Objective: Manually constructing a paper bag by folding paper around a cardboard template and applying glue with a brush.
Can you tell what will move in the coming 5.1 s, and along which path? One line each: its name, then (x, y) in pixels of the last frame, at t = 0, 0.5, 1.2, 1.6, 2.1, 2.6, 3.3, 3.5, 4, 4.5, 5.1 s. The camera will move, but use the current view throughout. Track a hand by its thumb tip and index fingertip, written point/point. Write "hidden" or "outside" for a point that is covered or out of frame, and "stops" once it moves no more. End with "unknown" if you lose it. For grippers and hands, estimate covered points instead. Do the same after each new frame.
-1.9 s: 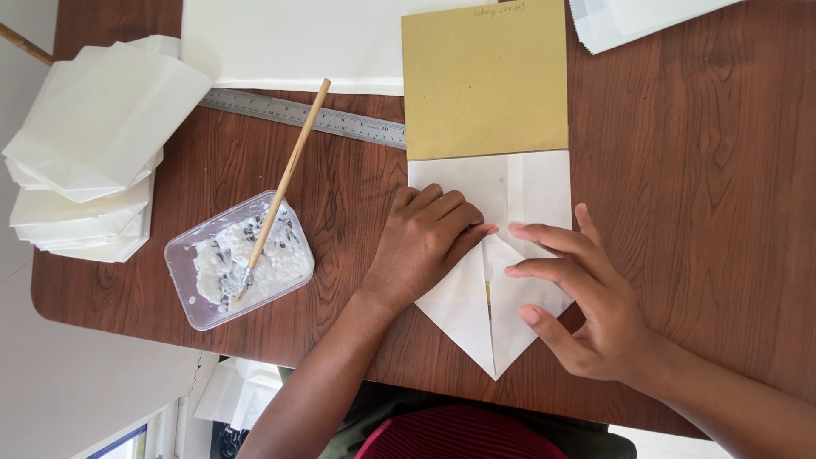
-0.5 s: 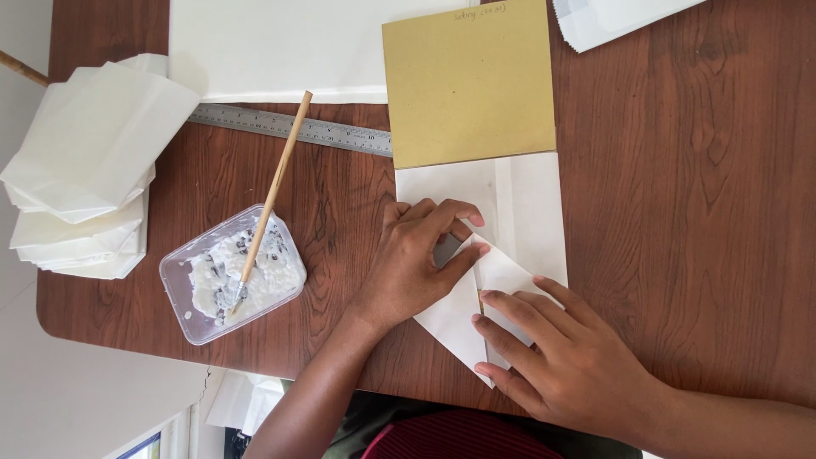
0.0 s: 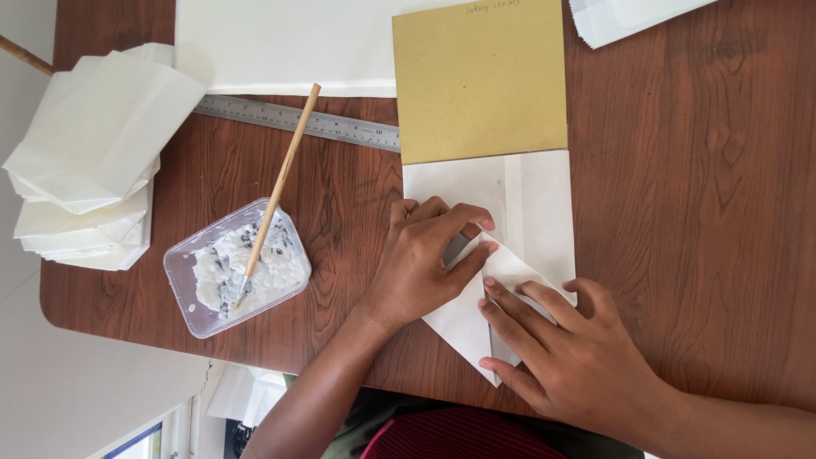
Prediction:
left hand: (490, 247)/(489, 231) (488, 241)/(491, 236) (492, 264)/(493, 251) (490, 314)/(502, 319) (490, 323)/(501, 321) (482, 327)/(472, 316) (442, 304)/(440, 293) (443, 304)/(438, 291) (444, 303)/(437, 291) (444, 302)/(437, 291) (445, 314)/(467, 303)
right hand: (482, 358)/(488, 305) (478, 380)/(484, 313) (478, 384)/(488, 313) (478, 397)/(498, 326) (484, 399)/(499, 333) (487, 388)/(498, 335) (474, 295)/(469, 278) (477, 297)/(467, 301) (482, 308)/(480, 317) (492, 350)/(496, 331) (511, 336)/(514, 321)

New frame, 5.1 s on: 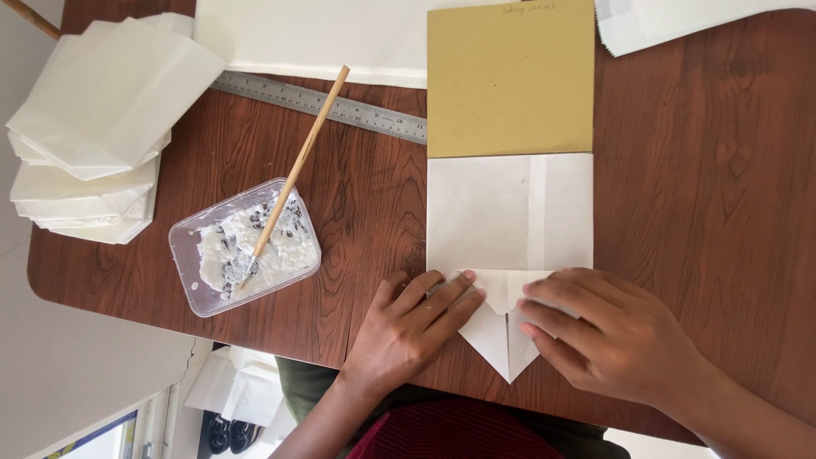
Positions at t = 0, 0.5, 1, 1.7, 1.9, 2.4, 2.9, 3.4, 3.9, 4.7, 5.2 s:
wooden glue brush: (294, 175) (294, 175) (294, 175) (294, 175) (294, 175) (347, 207) (348, 312) (371, 319) (379, 266) (405, 332) (673, 276)
clear plastic glue container: (245, 247) (245, 247) (245, 247) (253, 252) (260, 250) (272, 252) (278, 249) (275, 250) (271, 247) (265, 248) (258, 244)
left hand: (456, 303)/(479, 293) (465, 350)/(493, 307) (364, 395)/(365, 367) (241, 341)/(126, 262) (245, 320)/(132, 237) (245, 301)/(159, 260) (251, 296)/(172, 263) (246, 299)/(163, 262) (248, 299)/(162, 262) (250, 305)/(141, 259) (226, 339)/(124, 286)
right hand: (524, 325)/(528, 311) (521, 368)/(508, 309) (556, 331)/(543, 309) (482, 229)/(484, 229) (360, 195)/(369, 185) (332, 215)/(349, 198) (329, 315)/(341, 288) (365, 332)/(378, 310) (351, 265)/(357, 267) (368, 334)/(385, 313) (786, 331)/(739, 307)

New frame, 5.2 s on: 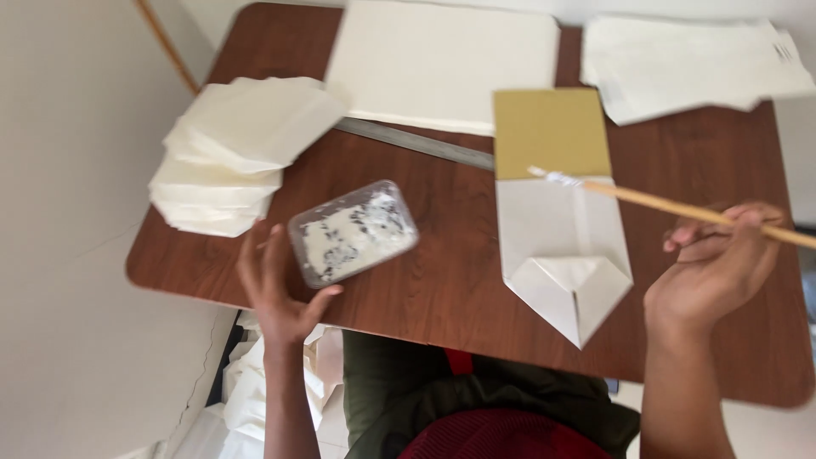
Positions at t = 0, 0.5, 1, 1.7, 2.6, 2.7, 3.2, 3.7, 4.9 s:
white paper bag: (565, 249) (565, 249) (565, 247) (502, 185) (495, 188) stops
yellow cardboard template: (551, 136) (551, 136) (551, 136) (464, 86) (457, 93) stops
wooden glue brush: (682, 209) (745, 280) (699, 268) (716, 290) (640, 287) (644, 289) (660, 284) (677, 308) (699, 302)
left hand: (344, 289)/(283, 232) (524, 287)/(512, 249) (560, 248)/(513, 208) (511, 203)/(498, 172) (498, 238)/(504, 216) (496, 238)/(503, 216) (498, 241)/(505, 218) (499, 241)/(510, 217) (498, 250)/(520, 226)
right hand: (751, 221)/(723, 224) (797, 290)/(772, 292) (736, 275)/(720, 282) (768, 295)/(734, 299) (651, 300)/(641, 293) (643, 294)/(637, 285) (637, 278)/(630, 275) (661, 298)/(654, 297) (697, 294)/(693, 302)

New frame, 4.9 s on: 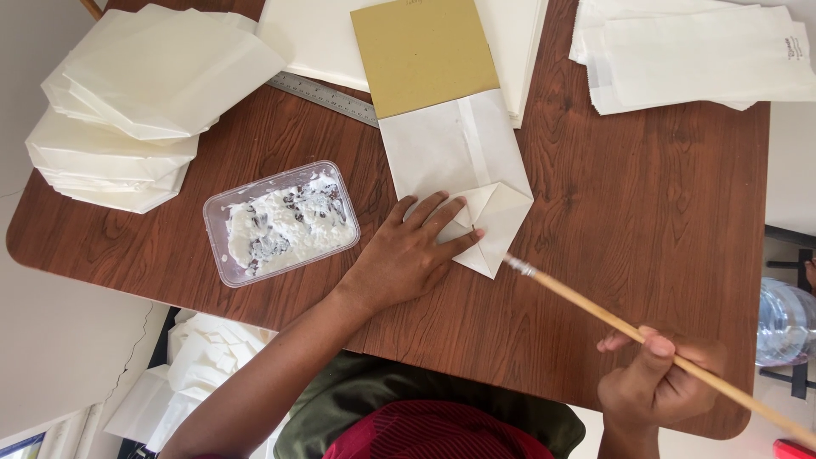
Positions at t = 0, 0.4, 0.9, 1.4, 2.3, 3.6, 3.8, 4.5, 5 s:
white paper bag: (459, 175) (460, 176) (460, 173) (461, 173) (461, 172) (462, 174) (459, 174) (438, 284) (447, 281)
yellow cardboard template: (426, 56) (426, 56) (426, 56) (426, 56) (426, 56) (426, 56) (426, 56) (426, 138) (429, 134)
wooden glue brush: (657, 348) (648, 360) (641, 356) (653, 348) (644, 346) (648, 345) (659, 332) (420, 188) (333, 174)
left hand: (452, 256)/(479, 232) (448, 250)/(480, 232) (446, 250)/(479, 229) (453, 250)/(481, 228) (447, 249)/(481, 228) (434, 247)/(470, 213) (442, 248)/(469, 220) (454, 395)/(462, 323) (451, 385)/(457, 311)
right hand: (656, 337)/(649, 339) (648, 348)/(641, 346) (621, 335)/(616, 335) (648, 334)/(644, 334) (641, 330)/(629, 335) (636, 320)/(624, 329) (723, 346)/(701, 345) (396, 193)/(408, 205) (370, 183)/(362, 174)

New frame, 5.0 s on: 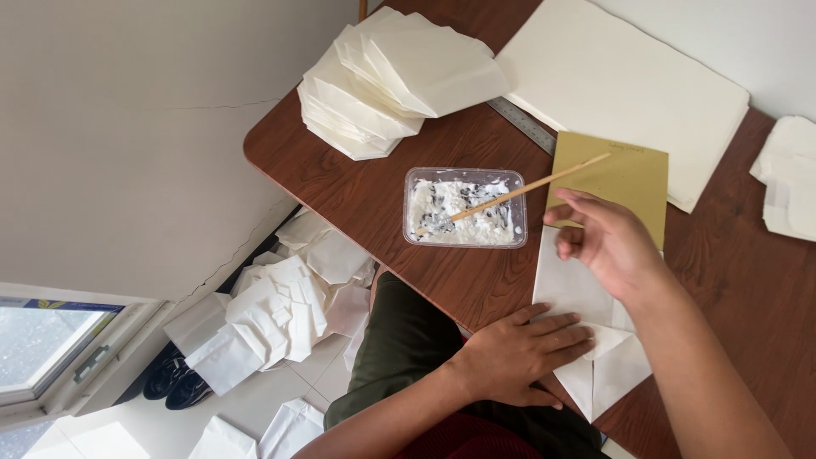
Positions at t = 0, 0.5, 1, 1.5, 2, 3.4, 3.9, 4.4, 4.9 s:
yellow cardboard template: (609, 185) (638, 188) (647, 211) (651, 204) (644, 202) (635, 196) stops
left hand: (561, 407)/(591, 343) (566, 390)/(578, 347) (555, 373)/(564, 378) (564, 376)/(560, 376) (582, 363)/(568, 362) (592, 347)/(573, 319) (558, 359)/(575, 317) (566, 356)/(575, 324) (546, 361)/(567, 355)
right hand: (573, 202)/(556, 194) (623, 414)/(631, 384) (602, 406)/(614, 407) (609, 399)/(614, 403) (603, 377)/(606, 386) (591, 356)/(634, 337) (602, 373)/(633, 337) (587, 342)/(619, 344) (590, 405)/(601, 381)

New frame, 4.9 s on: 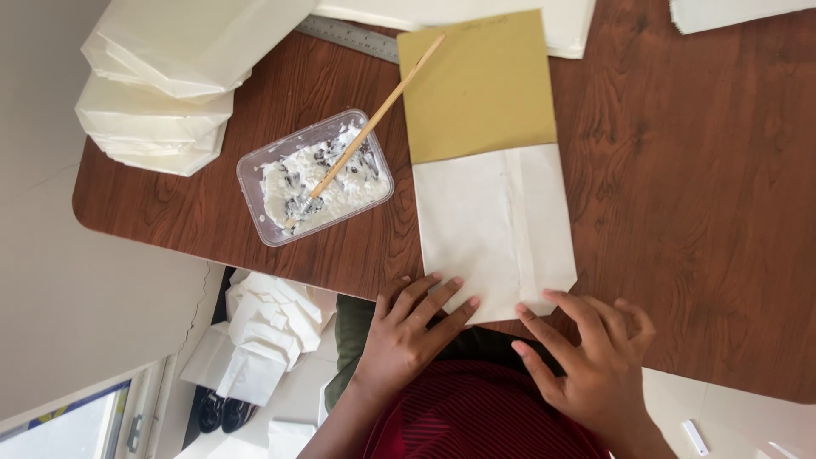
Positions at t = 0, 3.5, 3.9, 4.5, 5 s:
white paper bag: (495, 236) (145, 4) outside stops
yellow cardboard template: (478, 89) hidden (681, 193) (687, 198) (690, 203)
left hand: (461, 311)/(475, 300) (99, 38)/(100, 66) outside (392, 6)/outside outside

